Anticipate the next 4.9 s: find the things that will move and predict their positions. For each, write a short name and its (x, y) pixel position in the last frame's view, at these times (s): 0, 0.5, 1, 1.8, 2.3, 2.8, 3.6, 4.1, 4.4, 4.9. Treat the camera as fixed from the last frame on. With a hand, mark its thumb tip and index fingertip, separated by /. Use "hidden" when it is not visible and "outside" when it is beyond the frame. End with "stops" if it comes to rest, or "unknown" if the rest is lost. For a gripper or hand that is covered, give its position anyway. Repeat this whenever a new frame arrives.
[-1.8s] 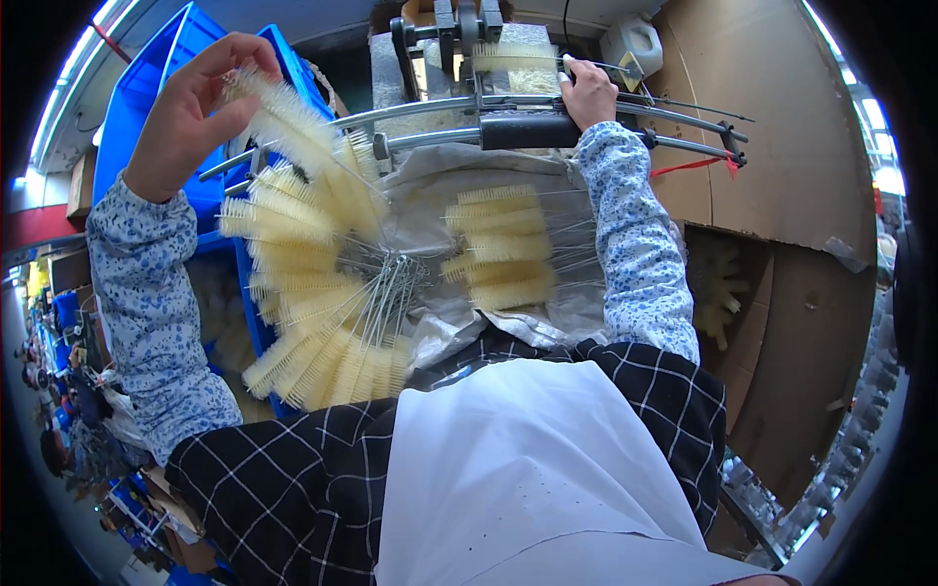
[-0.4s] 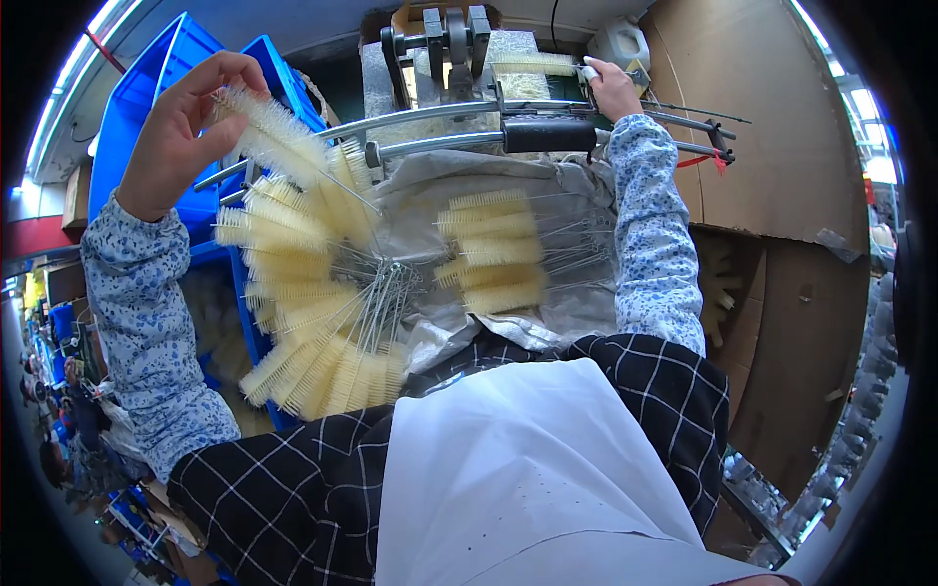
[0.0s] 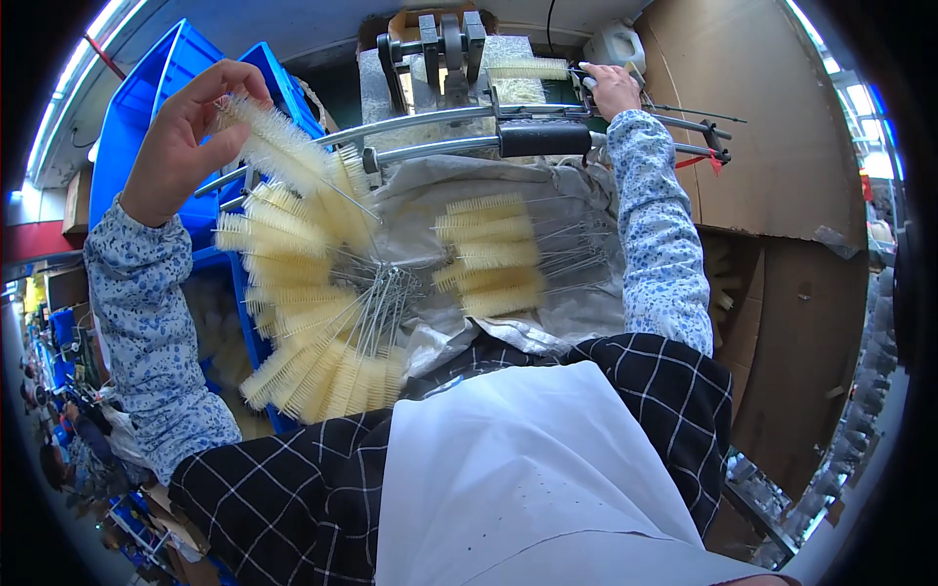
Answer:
yellow bottle brush: (529, 69) (525, 74) (567, 170) (547, 210) (564, 199) (548, 185) (550, 183) (484, 224) (484, 224) hidden
yellow bottle brush: (281, 146) (285, 217) hidden hidden hidden hidden hidden hidden hidden hidden
small snips on red cord: hidden hidden hidden (691, 189) (804, 323) (645, 214) (626, 202) (676, 189) hidden hidden
left hand: (238, 133)/(259, 96) (253, 204)/(261, 177) (525, 219)/(520, 168) (497, 238)/(494, 204) (513, 224)/(516, 188) (526, 210)/(549, 166) (505, 208)/(567, 165) (399, 278)/(404, 222) (251, 296)/(241, 263) (288, 405)/(268, 372)
right hand: (594, 80)/(584, 65) (606, 89)/(590, 77) (628, 188)/(615, 173) (750, 211)/(749, 198) (783, 312)/(782, 310) (650, 237)/(654, 227) (635, 216)/(631, 212) (680, 197)/(686, 190) (549, 187)/(548, 181) (302, 293)/(297, 262)

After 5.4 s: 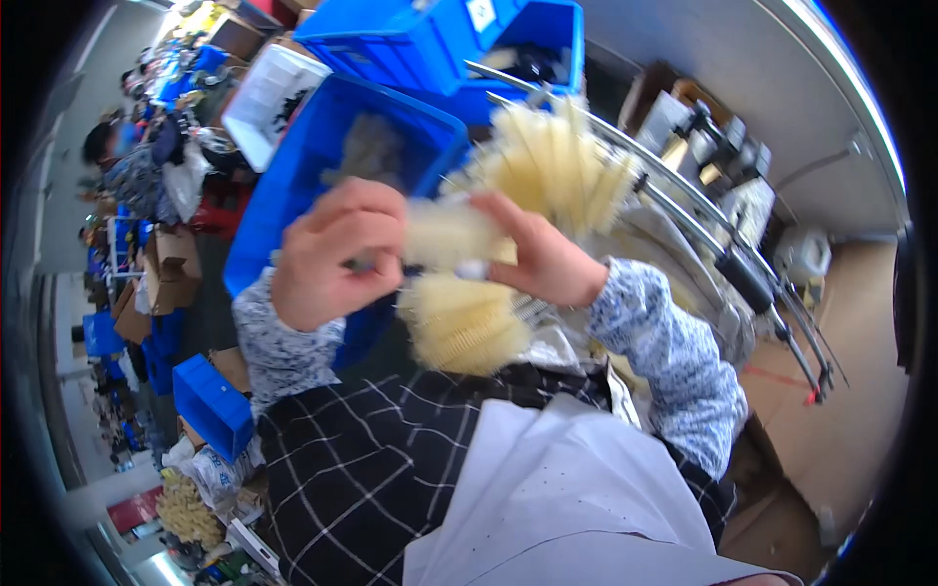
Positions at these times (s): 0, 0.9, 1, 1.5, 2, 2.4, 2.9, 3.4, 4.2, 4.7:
yellow bottle brush: (444, 234) (751, 219) (749, 217) (750, 214) (756, 214) (747, 199) (695, 152) (746, 200) (707, 257) (659, 315)
yellow bottle brush: hidden (476, 272) (480, 267) (459, 254) (484, 261) (500, 253) (512, 261) (537, 236) (638, 276) (750, 214)
sliding carriage with black grip: (744, 278) (744, 278) (744, 278) (744, 278) (744, 278) (729, 264) (665, 208) (722, 259) (742, 274) (742, 274)
left hand: (386, 242)/(395, 238) (435, 293)/(452, 260) (427, 278)/(437, 258) (391, 257)/(395, 218) (424, 262)/(431, 219) (429, 252)/(435, 204) (452, 259)/(461, 220) (462, 234)/(470, 196) (611, 288)/(629, 258) (487, 269)/(511, 242)
right hand: (471, 272)/(460, 202) (765, 241)/(767, 229) (763, 240)/(765, 228) (763, 240)/(765, 222) (770, 247)/(792, 234) (766, 244)/(778, 233) (726, 195)/(728, 189) (768, 244)/(775, 235) (674, 316)/(677, 279) (761, 237)/(759, 219)

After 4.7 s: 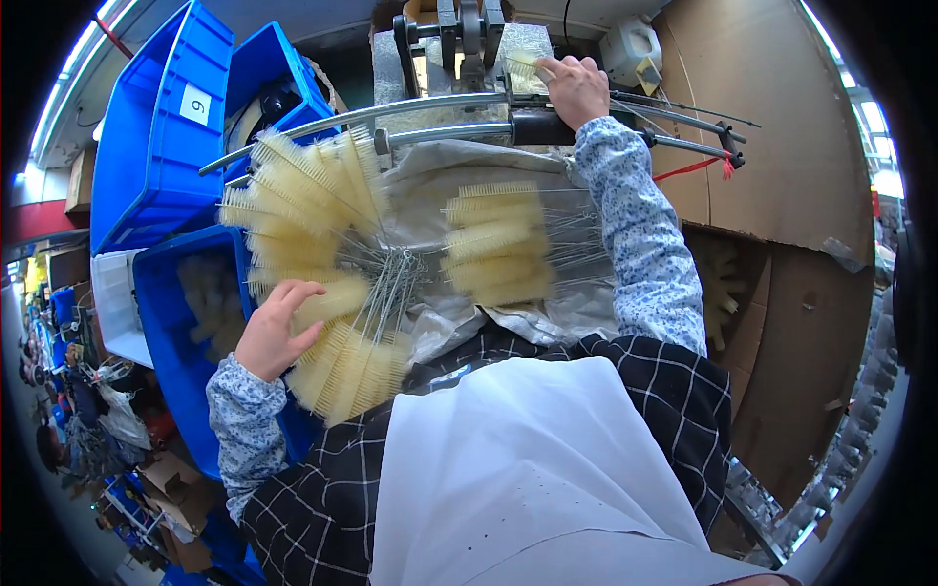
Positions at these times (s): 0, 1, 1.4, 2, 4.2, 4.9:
yellow bottle brush: (531, 66) (525, 57) (540, 59) (455, 59) (489, 239) (489, 239)
yellow bottle brush: (328, 302) (273, 291) (260, 296) (253, 300) (527, 66) (542, 58)
yellow bottle brush: hidden hidden hidden hidden (351, 367) (266, 286)
sliding carriage with black grip: (551, 127) (551, 127) (557, 131) (457, 133) (552, 128) (552, 128)
left hand: (318, 329)/(318, 293) (232, 329)/(218, 299) (224, 331)/(205, 304) (217, 336)/(197, 308) (353, 415)/(345, 361) (231, 338)/(223, 300)
right hand: (554, 78)/(540, 64) (543, 63)/(527, 48) (586, 80)/(592, 61) (505, 79)/(506, 65) (556, 77)/(540, 60) (582, 75)/(588, 52)

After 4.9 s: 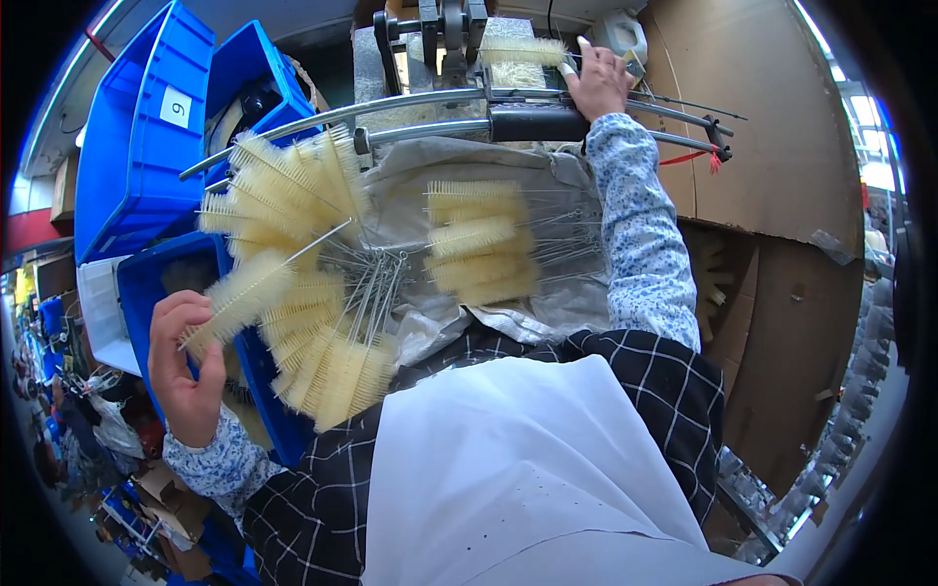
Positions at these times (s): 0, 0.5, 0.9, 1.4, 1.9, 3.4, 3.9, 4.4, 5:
yellow bottle brush: (525, 51) (487, 50) (422, 56) (505, 52) (530, 52) (547, 37) (554, 48) (474, 227) (474, 227)
yellow bottle brush: (246, 296) (222, 295) (237, 286) (226, 288) (226, 289) (218, 289) (255, 292) (379, 299) (511, 61)
sliding carriage with black grip: (538, 122) (498, 123) (420, 130) (517, 122) (541, 123) stops
left hand: (214, 351)/(204, 313) (184, 348)/(166, 305) (197, 339)/(178, 295) (180, 344)/(163, 300) (180, 345)/(162, 305) (172, 345)/(153, 305) (200, 343)/(184, 308) (355, 329)/(341, 284) (333, 414)/(312, 377)
right hand: (566, 68)/(573, 44) (538, 71)/(538, 54) (475, 64)/(473, 58) (558, 71)/(558, 56) (595, 61)/(588, 51) (566, 71)/(579, 52) (585, 60)/(582, 40) (401, 318)/(375, 268) (531, 65)/(516, 52)

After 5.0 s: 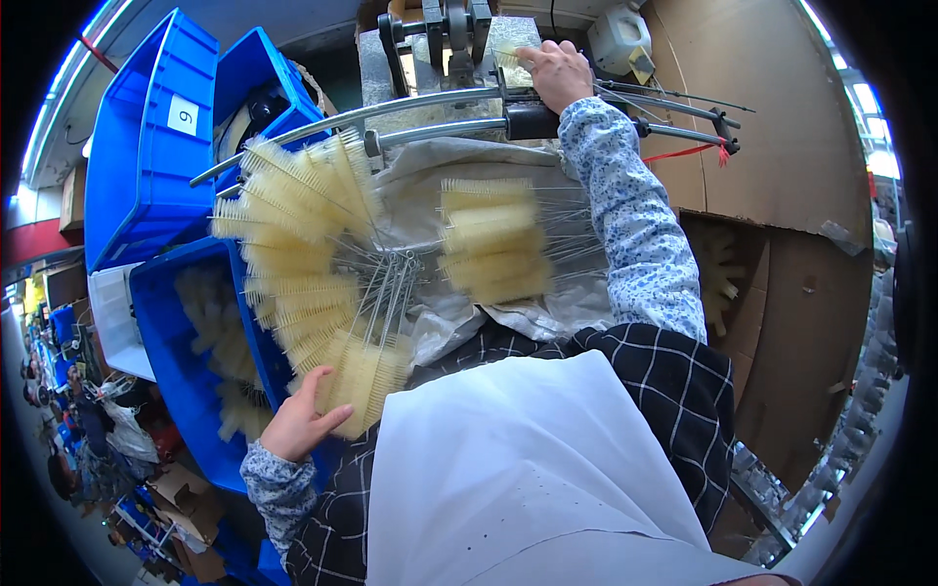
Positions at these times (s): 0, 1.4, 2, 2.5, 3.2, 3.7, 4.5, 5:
yellow bottle brush: (516, 60) (517, 49) (425, 55) (512, 50) (471, 157) (489, 220) stops
yellow bottle brush: (337, 374) (277, 321) (293, 323) (261, 311) (304, 280) (383, 259) (469, 154) (520, 60)
sliding carriage with black grip: (542, 120) (534, 119) (426, 133) (513, 117) (541, 121) stops
left hand: (349, 415)/(328, 379) (243, 374)/(225, 340) (253, 374)/(235, 339) (214, 361)/(198, 327) (274, 278)/(265, 243) (307, 323)/(303, 283) (325, 328)/(324, 295) (238, 366)/(213, 333)
right hand: (536, 63)/(520, 52) (568, 69)/(569, 51) (480, 69)/(478, 58) (564, 70)/(560, 62) (527, 147)/(513, 128) (403, 271)/(380, 242) (484, 165)/(468, 139) (549, 69)/(533, 57)

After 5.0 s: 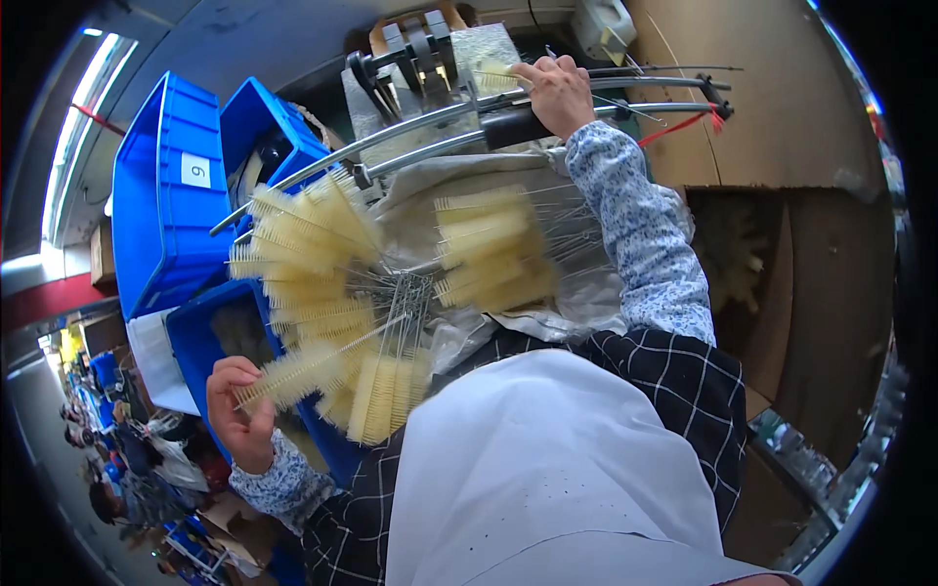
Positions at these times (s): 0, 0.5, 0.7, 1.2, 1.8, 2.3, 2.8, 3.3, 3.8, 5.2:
yellow bottle brush: (501, 75) (501, 70) (500, 70) (500, 70) (516, 60) (456, 72) (435, 78) (525, 54) hidden (498, 305)
yellow bottle brush: (298, 375) (307, 361) (307, 362) (308, 362) (310, 363) (302, 368) (319, 352) (347, 339) (445, 307) (492, 67)
sliding carriage with black grip: (519, 127) (519, 127) (519, 127) (519, 127) (542, 134) (472, 152) (447, 159) (527, 139) stops
right hand: (532, 78)/(514, 69) (532, 75)/(512, 65) (531, 79)/(510, 65) (526, 72)/(507, 62) (564, 74)/(566, 52) (508, 82)/(506, 66) (491, 84)/(490, 75) (590, 52)/(581, 42) (481, 294)/(449, 268) (520, 70)/(504, 58)

